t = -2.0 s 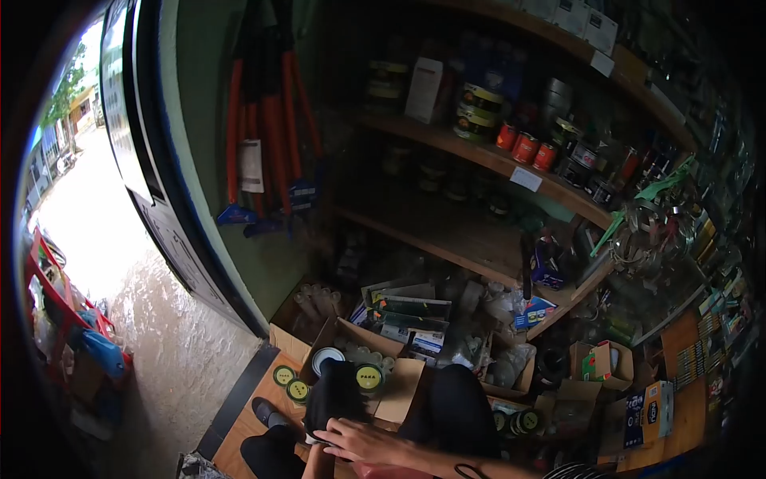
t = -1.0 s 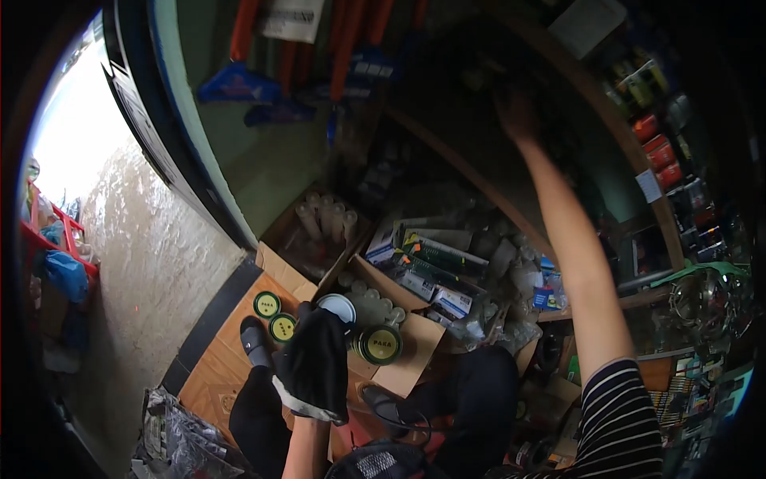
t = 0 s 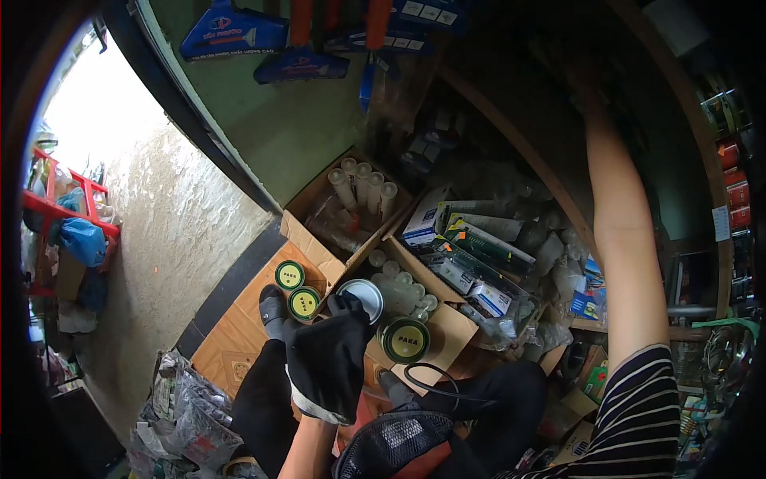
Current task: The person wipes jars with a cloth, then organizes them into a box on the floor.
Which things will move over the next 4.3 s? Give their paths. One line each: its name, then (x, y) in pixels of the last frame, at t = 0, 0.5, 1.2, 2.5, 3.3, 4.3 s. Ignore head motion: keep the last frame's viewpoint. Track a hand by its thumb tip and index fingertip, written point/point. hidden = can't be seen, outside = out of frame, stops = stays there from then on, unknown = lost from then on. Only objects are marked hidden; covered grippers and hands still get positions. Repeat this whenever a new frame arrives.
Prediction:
black cloth with pale edge: (328, 359) (334, 357) (285, 382) outside outside outside
green PAKA jar with yellow label: (567, 65) (403, 293) (314, 359) outside outside (543, 460)
left hand: (354, 334)/(353, 328) (352, 334)/(354, 309) (268, 345)/(299, 321) outside/(390, 470) outside/(472, 461) (529, 469)/(534, 448)
right hand: (552, 46)/(563, 36) (409, 326)/(434, 236) (532, 418)/(528, 415) outside outside outside/(563, 434)

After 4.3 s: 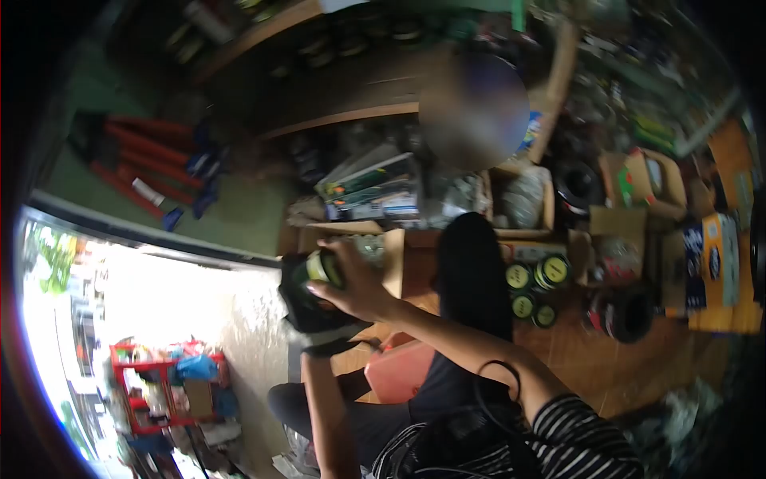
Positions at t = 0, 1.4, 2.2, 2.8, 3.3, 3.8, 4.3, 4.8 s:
black cloth with pale edge: (314, 309) (344, 269) (312, 299) (335, 292) (324, 303) (297, 333) (287, 341) (275, 314)
green PAKA jar with yellow label: (324, 271) (335, 278) (323, 291) hidden hidden hidden hidden hidden
left hand: (329, 285)/(307, 263) (344, 292)/(316, 259) (267, 282)/(290, 267) (327, 317)/(324, 302) (338, 323)/(323, 306) (293, 324)/(296, 300) (294, 341)/(280, 314) (282, 342)/(279, 315)
right hand: (312, 288)/(322, 243) (352, 250)/(320, 245) (323, 267)/(305, 267) (321, 288)/(310, 275) (318, 300)/(310, 289) (294, 315)/(292, 282) (298, 331)/(302, 324) (308, 337)/(283, 287)

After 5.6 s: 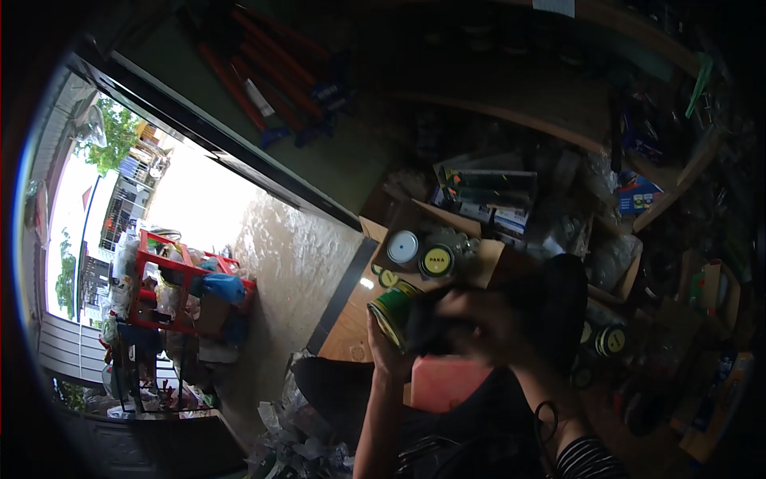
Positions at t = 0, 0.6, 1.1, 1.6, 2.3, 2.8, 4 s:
black cloth with pale edge: (436, 321) (384, 305) (427, 321) (437, 323) (426, 286) (425, 291) (444, 261)
green PAKA jar with yellow label: (396, 314) (374, 318) (424, 341) (412, 327) (413, 313) (417, 321) (429, 297)
left hand: (367, 311)/(399, 292) (339, 295)/(372, 275) (410, 309)/(417, 289) (394, 299)/(408, 287) (384, 281)/(398, 266) (395, 300)/(407, 278) (448, 330)/(394, 262)
right hand: (442, 332)/(433, 314) (380, 349)/(372, 299) (420, 310)/(404, 288) (436, 317)/(415, 277) (429, 293)/(425, 263) (431, 287)/(415, 269) (464, 259)/(437, 253)

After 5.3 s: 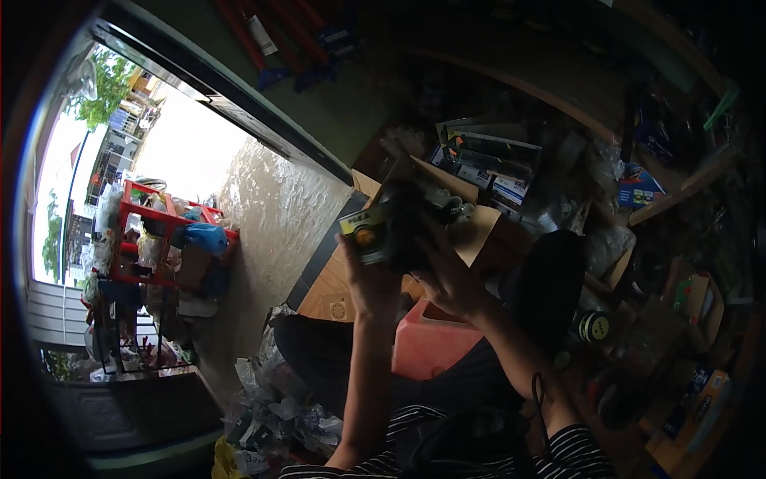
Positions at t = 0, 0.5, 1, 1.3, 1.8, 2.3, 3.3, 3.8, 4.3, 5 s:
black cloth with pale edge: (408, 223) (403, 266) (404, 270) (378, 261) (363, 277) (372, 271) (394, 252) (444, 287) (433, 260) (409, 271)
green PAKA jar with yellow label: (370, 234) (375, 258) (381, 281) hidden hidden hidden hidden hidden (409, 284) (380, 287)
left hand: (335, 239)/(366, 215) (354, 263)/(387, 239) (355, 263)/(381, 243) (336, 276)/(360, 257) (331, 276)/(349, 247) (329, 273)/(360, 250) (386, 257)/(378, 225) (384, 273)/(403, 254) (391, 256)/(418, 236) (354, 270)/(387, 245)
right hand: (412, 264)/(411, 221) (402, 295)/(382, 254) (409, 273)/(401, 245) (388, 313)/(362, 292) (404, 300)/(385, 286) (393, 294)/(385, 257) (427, 286)/(410, 259) (440, 296)/(420, 243) (428, 275)/(426, 214) (417, 277)/(398, 242)

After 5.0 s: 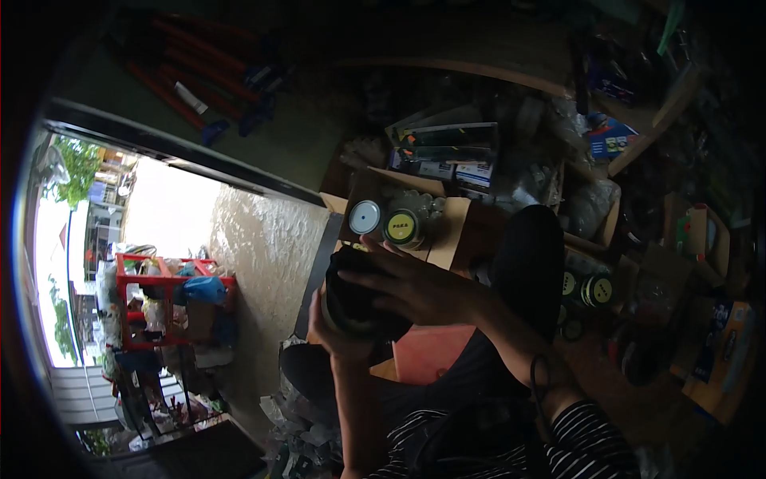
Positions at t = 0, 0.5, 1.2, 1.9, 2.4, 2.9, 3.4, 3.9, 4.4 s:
black cloth with pale edge: (363, 295) (382, 262) (453, 260) (486, 192) (500, 159) (379, 278) (390, 296) (360, 314) (367, 315)
green PAKA jar with yellow label: (349, 311) (370, 307) (434, 272) (526, 175) (505, 180) stops
left hand: (319, 302)/(346, 270) (328, 294)/(359, 274) (404, 279)/(422, 269) (458, 307)/(451, 311) (456, 303)/(450, 304) (390, 290)/(397, 283) (394, 309)/(401, 302) (355, 308)/(364, 290) (391, 307)/(379, 276)
right hand: (373, 298)/(344, 269) (386, 288)/(367, 264) (448, 297)/(447, 236) (526, 193)/(528, 152) (492, 168)/(498, 160) (388, 287)/(385, 283) (383, 338)/(370, 336) (377, 340)/(357, 323) (379, 320)/(380, 298)

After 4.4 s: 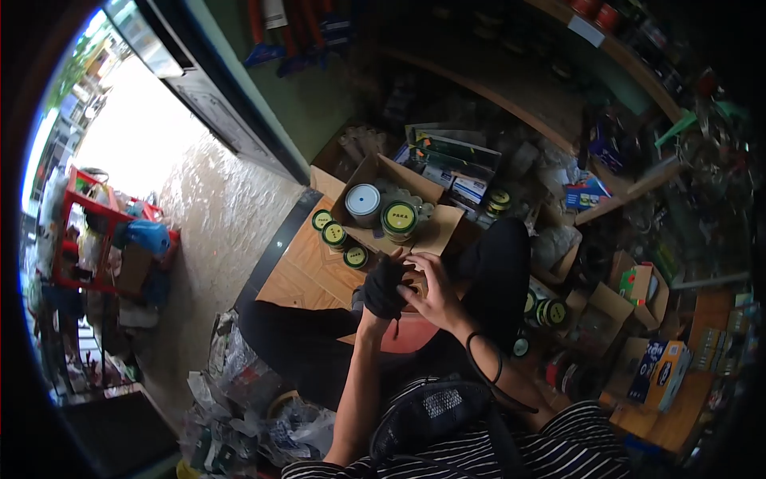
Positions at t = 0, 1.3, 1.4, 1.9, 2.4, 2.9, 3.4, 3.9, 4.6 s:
black cloth with pale edge: (385, 285) (413, 276) (400, 272) (420, 292) (424, 280) (422, 273) (420, 265) (398, 251) (393, 276)
left hand: (411, 281)/(403, 250) (389, 269)/(403, 253) (360, 265)/(380, 242) (417, 260)/(413, 240) (431, 259)/(422, 234) (427, 266)/(420, 245) (383, 254)/(399, 238) (371, 257)/(396, 239) (393, 277)/(404, 260)
right hand: (400, 291)/(404, 269) (469, 273)/(430, 242) (480, 265)/(446, 244) (465, 258)/(438, 249) (480, 251)/(456, 236) (484, 241)/(463, 232) (479, 242)/(471, 238) (394, 289)/(399, 279) (343, 341)/(351, 331)

